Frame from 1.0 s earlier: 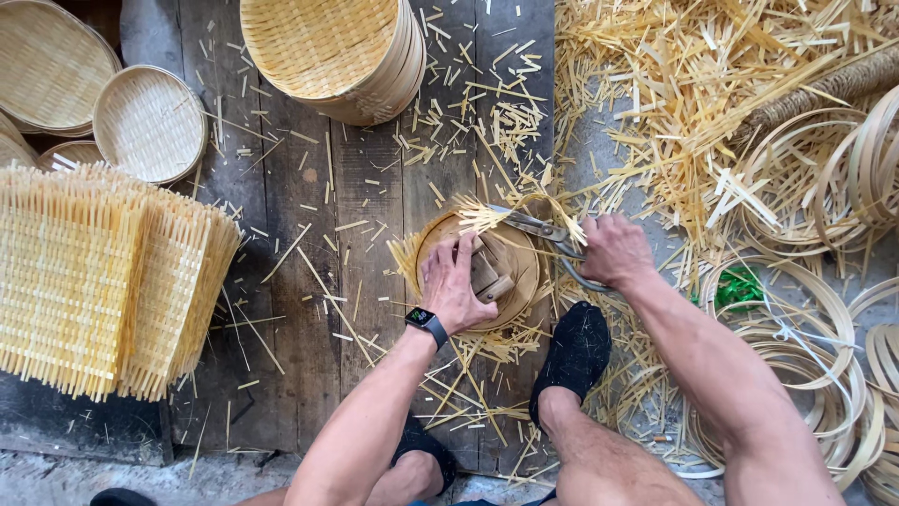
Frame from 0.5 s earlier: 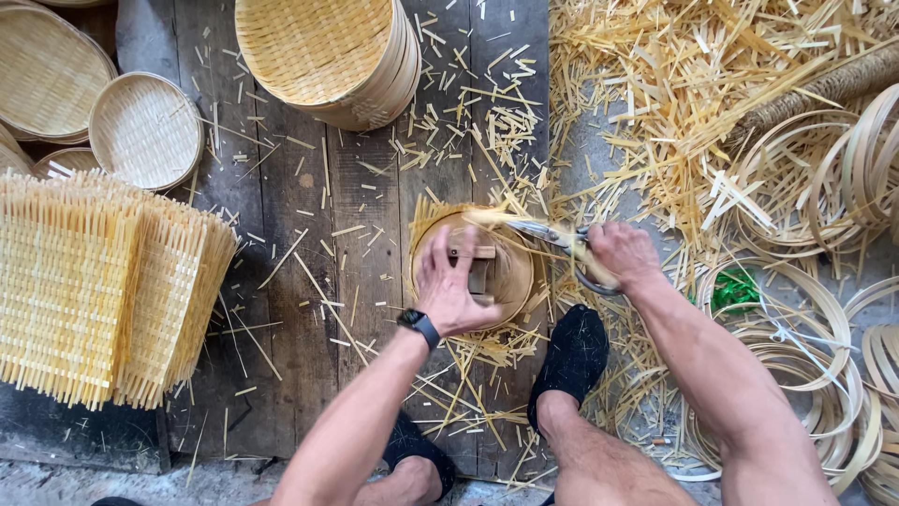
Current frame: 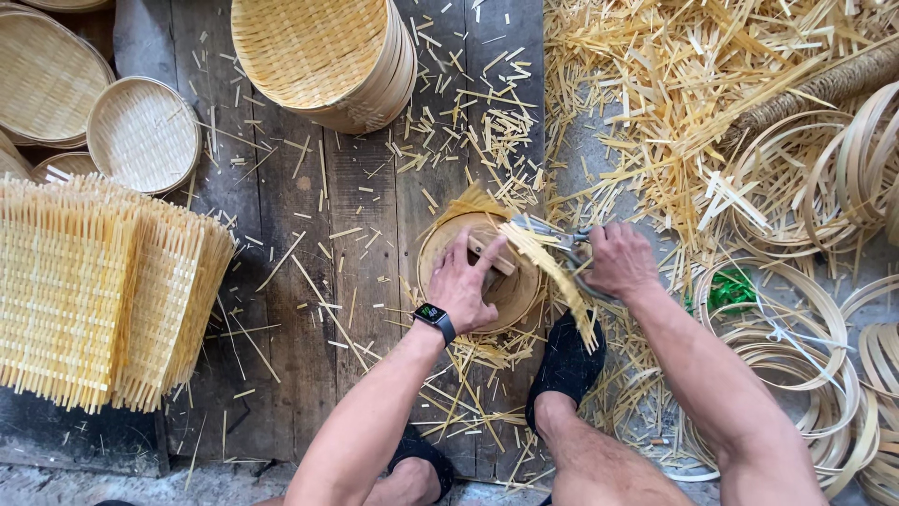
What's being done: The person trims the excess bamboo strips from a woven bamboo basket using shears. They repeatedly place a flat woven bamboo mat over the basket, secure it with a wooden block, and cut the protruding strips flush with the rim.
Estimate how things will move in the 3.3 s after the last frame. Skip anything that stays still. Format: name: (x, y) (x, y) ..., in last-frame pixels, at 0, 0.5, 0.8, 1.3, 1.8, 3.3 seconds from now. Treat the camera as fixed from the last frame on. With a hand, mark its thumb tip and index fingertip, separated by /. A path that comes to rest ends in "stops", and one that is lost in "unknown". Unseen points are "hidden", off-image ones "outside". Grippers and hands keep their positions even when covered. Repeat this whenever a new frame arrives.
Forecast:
metal shears: (569, 246) (567, 247) (566, 244) (560, 242) (665, 222) (674, 232)
round woven bamboo basket: (480, 273) (485, 273) (483, 272) (487, 275) (500, 267) (502, 256)
wooden block with handle: (485, 264) (493, 266) (491, 269) (495, 275) (503, 262) (496, 246)
left hand: (487, 311)/(505, 234) (522, 292)/(489, 230) (513, 300)/(503, 237) (500, 323)/(522, 265) (511, 252)/(469, 219) (455, 270)/(464, 265)
right hand: (579, 251)/(601, 240) (585, 256)/(604, 236) (581, 250)/(605, 236) (581, 254)/(593, 232) (653, 250)/(708, 227) (559, 282)/(549, 283)

